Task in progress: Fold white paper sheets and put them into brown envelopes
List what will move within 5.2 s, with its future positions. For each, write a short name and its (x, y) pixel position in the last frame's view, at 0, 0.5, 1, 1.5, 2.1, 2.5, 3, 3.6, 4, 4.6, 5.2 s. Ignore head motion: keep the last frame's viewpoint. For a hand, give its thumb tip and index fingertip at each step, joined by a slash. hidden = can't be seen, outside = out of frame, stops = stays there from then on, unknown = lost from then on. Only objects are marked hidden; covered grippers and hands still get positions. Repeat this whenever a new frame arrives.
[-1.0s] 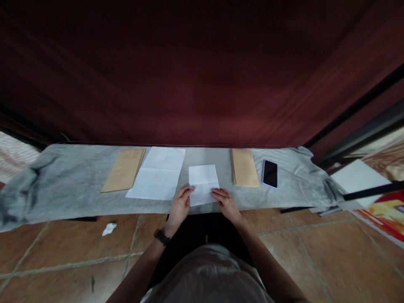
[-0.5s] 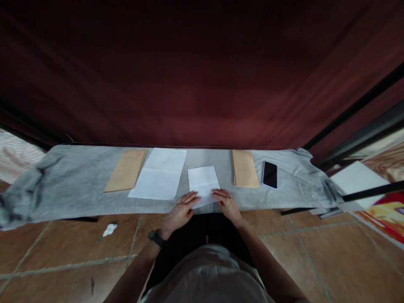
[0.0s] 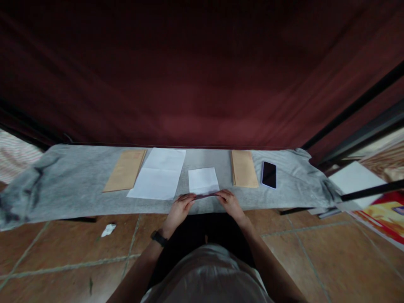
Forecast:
left hand: (194, 202)/(198, 199) (194, 192)/(194, 194) (194, 186)/(193, 186) (193, 181)/(189, 176) (192, 182)/(190, 176) (192, 181)/(191, 175) (192, 181)/(192, 175) (207, 192)/(205, 182) (202, 190)/(196, 180) (207, 184)/(207, 174) (203, 186)/(204, 176)
right hand: (218, 197)/(213, 196) (218, 191)/(216, 185) (217, 186)/(218, 178) (216, 181)/(216, 174) (215, 177)/(216, 170) (208, 193)/(204, 185) (204, 194)/(203, 184) (208, 193)/(207, 182) (209, 192)/(213, 181) (210, 191)/(212, 181) (204, 180)/(204, 173)

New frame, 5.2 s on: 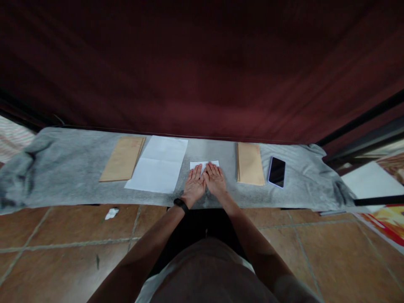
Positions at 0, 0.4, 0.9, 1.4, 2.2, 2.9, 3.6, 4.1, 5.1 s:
small folded white paper: (205, 169) (205, 171) (205, 172) (205, 171) (205, 172) (206, 170) (206, 171) (204, 172) (208, 180)
left hand: (204, 180)/(206, 169) (206, 180)/(207, 169) (203, 178)/(197, 167) (201, 178)/(195, 167) (201, 186)/(190, 174) (211, 180)/(212, 171) (199, 175)/(195, 164) (194, 175)/(192, 168) (196, 180)/(196, 184)
right hand: (205, 175)/(206, 166) (209, 172)/(211, 162) (210, 171)/(214, 161) (208, 180)/(209, 170) (211, 186)/(215, 174) (213, 186)/(214, 175) (213, 186)/(215, 174) (212, 186)/(215, 175) (221, 172)/(216, 167)

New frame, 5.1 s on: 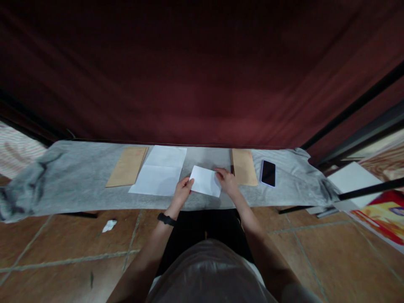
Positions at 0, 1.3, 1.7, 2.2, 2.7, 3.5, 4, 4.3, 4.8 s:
small folded white paper: (206, 181) (205, 174) (205, 176) (201, 179) (199, 180) (200, 186) (197, 182) (194, 179) (194, 174)
left hand: (195, 180)/(195, 185) (203, 186)/(198, 176) (200, 187)/(195, 176) (199, 187)/(195, 177) (197, 192)/(192, 180) (202, 195)/(201, 184) (199, 199)/(198, 188) (199, 195)/(198, 184) (200, 190)/(197, 180)
right hand: (218, 174)/(213, 170) (206, 189)/(207, 179) (213, 187)/(216, 177) (203, 185)/(203, 178) (206, 186)/(208, 177) (206, 186)/(208, 176) (200, 191)/(199, 182) (203, 188)/(202, 179) (204, 187)/(205, 177)

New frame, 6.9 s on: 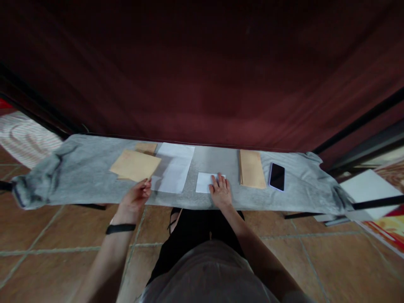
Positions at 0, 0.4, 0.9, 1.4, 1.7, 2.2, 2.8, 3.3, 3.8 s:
brown envelope: hidden (182, 175) (187, 179) (188, 181) (189, 181) (189, 182) (190, 182) (186, 176) (180, 176)
right hand: (211, 187)/(213, 177) (210, 183)/(207, 178) (212, 183)/(208, 183) (213, 185)/(210, 185) (212, 186)/(210, 186) (211, 186)/(210, 187) (212, 187)/(212, 186) (214, 180)/(212, 178) (206, 186)/(206, 176)

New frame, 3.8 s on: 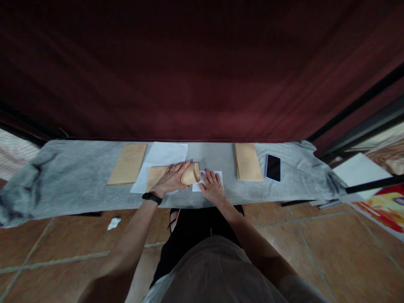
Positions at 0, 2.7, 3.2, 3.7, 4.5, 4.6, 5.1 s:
brown envelope: (174, 177) (198, 220) (200, 224) (184, 201) (172, 179) stops
left hand: (186, 186)/(189, 162) (195, 230)/(211, 208) (193, 230)/(211, 213) (177, 208)/(189, 189) (169, 190)/(175, 169) (170, 190)/(177, 169) (172, 189)/(180, 170)

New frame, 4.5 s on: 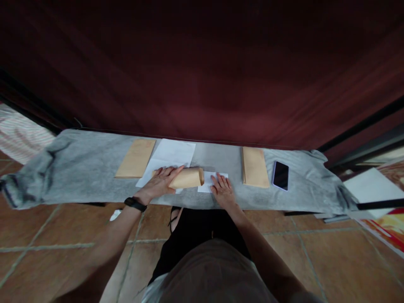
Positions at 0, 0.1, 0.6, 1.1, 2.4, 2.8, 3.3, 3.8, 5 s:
small folded white paper: (211, 182) (212, 182) (212, 182) (213, 182) (215, 183) (215, 181) (219, 181) (219, 176) (218, 182)
left hand: (174, 188)/(183, 168) (175, 188)/(185, 168) (177, 187)/(187, 169) (177, 188)/(183, 166) (208, 206)/(209, 191) (205, 198)/(205, 185) (219, 196)/(218, 184) (217, 185)/(218, 174) (210, 209)/(208, 193)
right hand: (213, 188)/(212, 178) (215, 188)/(215, 178) (220, 186)/(226, 176) (221, 185)/(228, 176) (224, 178)/(221, 176) (224, 173)/(220, 172) (228, 174)/(225, 173) (219, 181)/(219, 174) (225, 185)/(228, 175)

